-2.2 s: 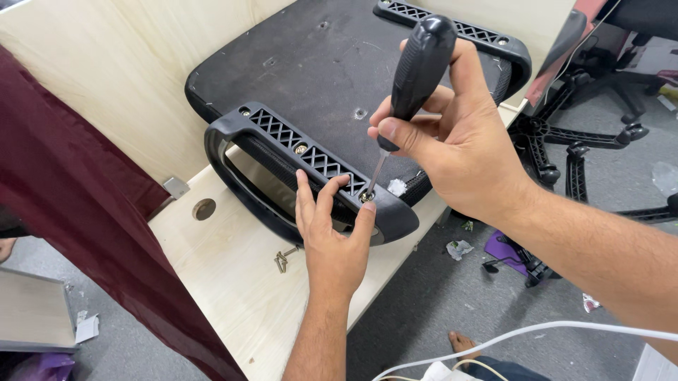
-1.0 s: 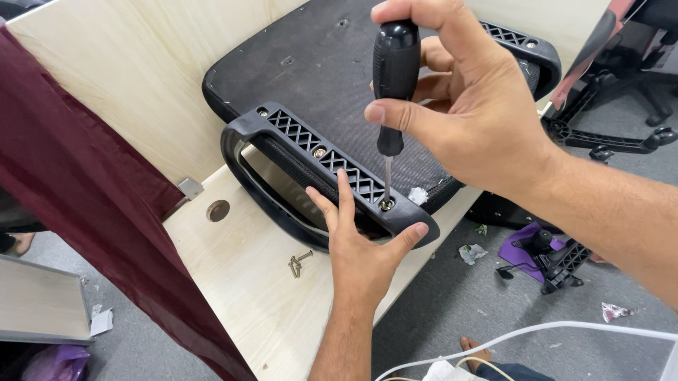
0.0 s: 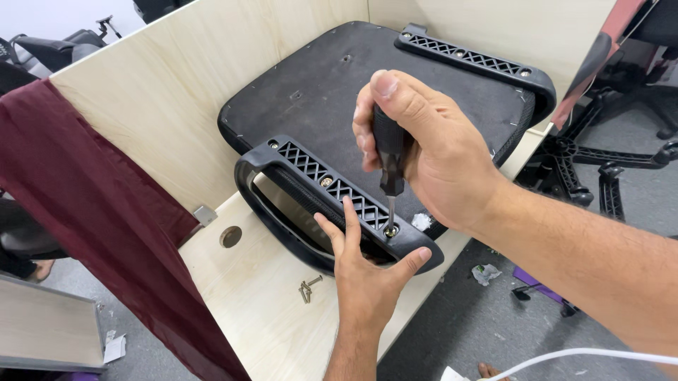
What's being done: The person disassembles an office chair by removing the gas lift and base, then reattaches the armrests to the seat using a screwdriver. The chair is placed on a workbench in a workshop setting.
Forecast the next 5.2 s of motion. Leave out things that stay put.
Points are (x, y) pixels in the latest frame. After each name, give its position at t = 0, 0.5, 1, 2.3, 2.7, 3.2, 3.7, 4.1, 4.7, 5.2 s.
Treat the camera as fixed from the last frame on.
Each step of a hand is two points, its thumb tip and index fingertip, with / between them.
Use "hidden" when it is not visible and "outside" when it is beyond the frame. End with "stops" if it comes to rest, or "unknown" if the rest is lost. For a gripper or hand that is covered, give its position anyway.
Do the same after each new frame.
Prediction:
black-handled screwdriver: (392, 159) (390, 155) (397, 155) (378, 153) (382, 154) (387, 149) (389, 151) stops
left hand: (434, 255)/(344, 195) (433, 254)/(342, 192) (432, 255)/(343, 192) (395, 208)/(392, 205) (395, 210)/(394, 204) (391, 210)/(391, 203) (400, 210)/(395, 208) (400, 211)/(395, 203) (401, 214)/(396, 212) (392, 209)/(396, 203)
right hand: (400, 86)/(372, 131) (408, 49)/(371, 100) (403, 74)/(380, 87) (359, 123)/(356, 81) (360, 125)/(359, 80) (382, 112)/(373, 77) (376, 124)/(365, 81) (379, 114)/(370, 80) (366, 128)/(371, 73) (372, 116)/(364, 71)

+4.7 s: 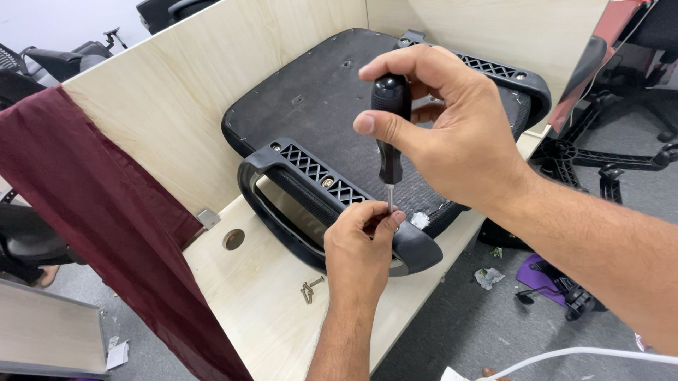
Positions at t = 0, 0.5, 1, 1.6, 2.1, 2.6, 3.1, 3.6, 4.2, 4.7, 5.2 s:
black-handled screwdriver: (391, 147) (386, 148) (388, 145) (386, 146) (391, 147) (393, 142) (391, 145) (387, 143) (385, 145) (432, 103) (470, 139)
left hand: (399, 214)/(393, 212) (389, 210)/(394, 204) (387, 213)/(391, 204) (387, 211)/(390, 205) (392, 213)/(393, 202) (395, 215)/(394, 204) (397, 217)/(395, 211) (389, 215)/(392, 205) (386, 213)/(388, 206) (387, 226)/(389, 211) (394, 226)/(389, 224)
right hand: (360, 129)/(365, 78) (365, 117)/(358, 76) (379, 110)/(369, 74) (366, 122)/(360, 77) (364, 121)/(368, 71) (376, 110)/(376, 59) (381, 115)/(376, 69) (380, 120)/(376, 65) (382, 117)/(373, 70) (461, 59)/(452, 20) (486, 90)/(479, 44)

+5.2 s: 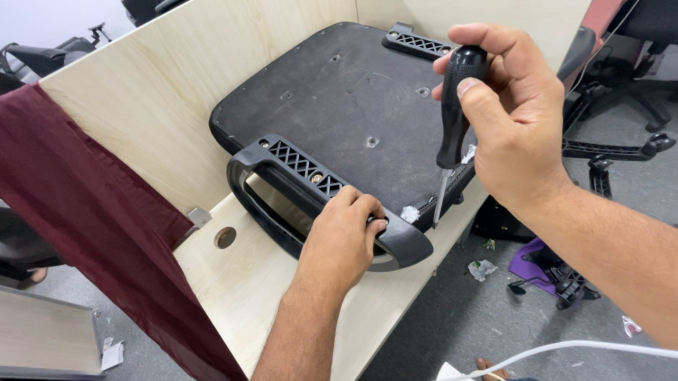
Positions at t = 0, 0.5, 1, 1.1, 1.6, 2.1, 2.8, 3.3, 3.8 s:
black-handled screwdriver: (452, 132) (448, 146) (440, 159) (442, 160) (458, 224) (463, 242) stops
right hand: (467, 83)/(458, 36) (451, 97)/(438, 60) (439, 112)/(425, 74) (438, 114)/(423, 76) (412, 169)/(393, 153) (410, 189)/(393, 176) stops

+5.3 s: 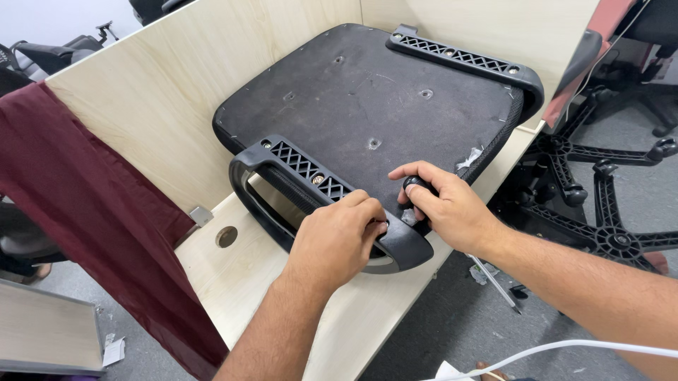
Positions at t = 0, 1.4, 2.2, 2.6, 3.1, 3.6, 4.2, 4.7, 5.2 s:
brass-coloured screw: hidden hidden hidden hidden hidden hidden hidden (298, 259) (300, 306)
left hand: (380, 226)/(376, 225) (394, 218)/(372, 221) (387, 225)/(377, 222) (393, 216)/(379, 217) (384, 226)/(375, 223) (391, 218)/(379, 217) (391, 224)/(377, 218) (303, 267)/(297, 257) (307, 310)/(301, 306)

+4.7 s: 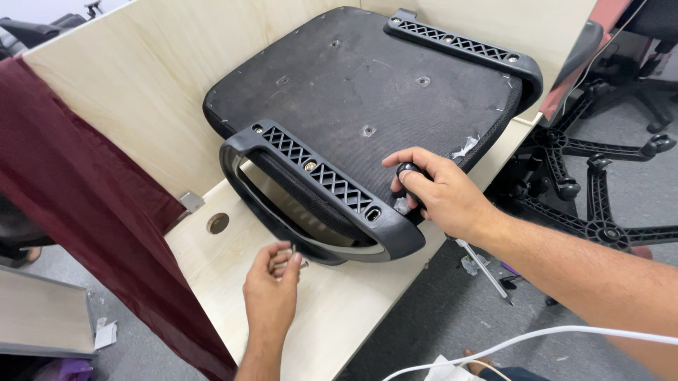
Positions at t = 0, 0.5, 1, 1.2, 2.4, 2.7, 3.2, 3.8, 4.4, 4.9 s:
black-handled screwdriver: (451, 231) (453, 229) (455, 227) (444, 215) (358, 77) (309, 74) (294, 84) (299, 92) stops
brass-coloured screw: (292, 250) (294, 297) (302, 289) hidden hidden hidden hidden hidden hidden hidden
left hand: (297, 258)/(291, 248) (302, 301)/(296, 297) (305, 301)/(287, 288) (301, 268)/(286, 261) (288, 222)/(277, 214) (310, 183)/(288, 164) (319, 184)/(312, 170) (321, 182)/(318, 175) stops
right hand: (402, 177)/(384, 168) (400, 178)/(381, 170) (403, 174)/(384, 165) (398, 159)/(381, 145) (353, 9)/outside (299, 31)/(293, 1) (282, 46)/(281, 12) (282, 66)/(279, 22) (278, 79)/(277, 32) (281, 73)/(281, 30)

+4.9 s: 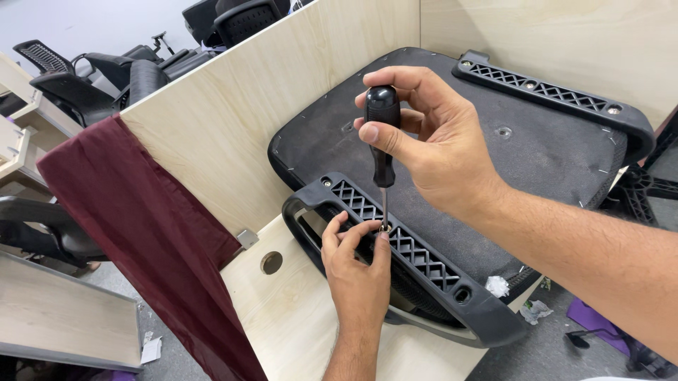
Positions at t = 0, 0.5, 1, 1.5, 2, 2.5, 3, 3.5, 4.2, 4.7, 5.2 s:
black-handled screwdriver: (383, 157) (378, 156) (376, 160) (385, 153) (383, 160) (380, 159) (372, 162) (377, 163) (379, 161) (370, 172) (373, 167)
left hand: (384, 237)/(379, 225) (386, 237)/(379, 223) (386, 236)/(379, 224) (389, 222)/(387, 217) (391, 225)/(387, 220) stops
right hand: (365, 134)/(369, 90) (358, 132)/(359, 88) (357, 139)/(357, 95) (372, 112)/(363, 91) (360, 86)/(361, 116) (357, 90)/(356, 116) (363, 74)/(347, 129) (377, 82)/(354, 133) (372, 45)/(357, 124) (345, 67)/(352, 139) (365, 70)/(352, 134)

